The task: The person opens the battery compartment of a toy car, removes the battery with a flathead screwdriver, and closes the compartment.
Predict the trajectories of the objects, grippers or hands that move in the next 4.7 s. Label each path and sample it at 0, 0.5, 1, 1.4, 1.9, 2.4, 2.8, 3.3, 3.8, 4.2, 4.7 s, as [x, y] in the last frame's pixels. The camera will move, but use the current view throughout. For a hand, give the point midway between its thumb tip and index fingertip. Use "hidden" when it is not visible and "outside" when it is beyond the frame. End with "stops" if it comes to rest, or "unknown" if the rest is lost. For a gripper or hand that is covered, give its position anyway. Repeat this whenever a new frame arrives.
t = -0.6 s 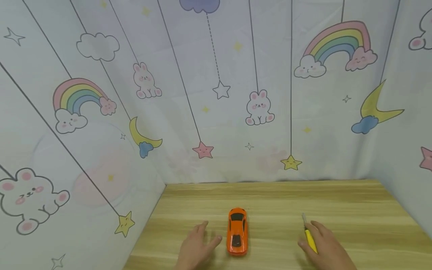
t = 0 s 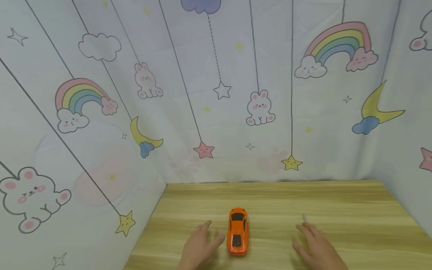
left hand: [214, 227] [216, 227] [217, 227] [219, 227] [220, 228] [222, 226] [222, 226] [223, 225] [225, 225] [226, 226] [229, 227]
right hand: [289, 232] [286, 235] [281, 236] [278, 239] [272, 239] [267, 241] [265, 243] [262, 242] [258, 241] [253, 241] [248, 241]

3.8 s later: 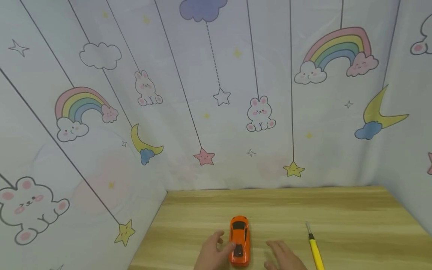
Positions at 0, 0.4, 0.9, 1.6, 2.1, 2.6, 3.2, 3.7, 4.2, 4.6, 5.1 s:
left hand: [226, 234] [227, 235] [230, 236] [232, 237] [233, 238] [233, 241] [231, 242] [234, 244] [236, 244] [239, 244] [239, 241]
right hand: [260, 251] [255, 251] [250, 251] [246, 249] [242, 249] [239, 251] [238, 251] [241, 247] [243, 247] [245, 246] [249, 241]

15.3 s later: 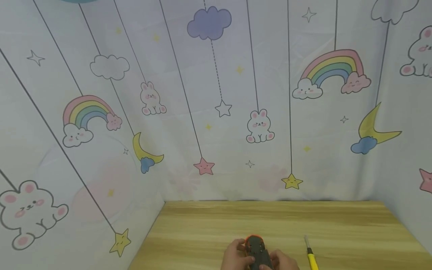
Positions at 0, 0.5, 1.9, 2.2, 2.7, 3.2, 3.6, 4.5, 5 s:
black battery cover: [261, 259] [261, 259] [260, 260] [260, 259] [259, 259] [260, 258] [261, 256] [267, 247] [279, 245]
left hand: [246, 248] [247, 247] [250, 257] stops
right hand: [258, 260] [257, 256] [256, 255] [256, 255] [257, 253] [259, 248] [261, 246] [274, 242] [280, 236]

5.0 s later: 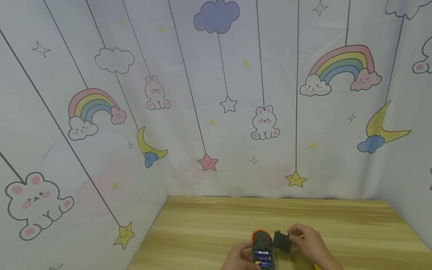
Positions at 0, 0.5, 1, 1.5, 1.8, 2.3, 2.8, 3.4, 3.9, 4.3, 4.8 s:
yellow-handled screwdriver: [317, 266] [317, 266] [317, 266] [317, 266] [317, 266] [317, 266] [317, 266] [312, 253] [313, 255] [315, 254] [316, 248]
right hand: [283, 234] [284, 235] [282, 236] [283, 235] [283, 234] [288, 234] [296, 240] [306, 252] [308, 258] [313, 258] [313, 250]

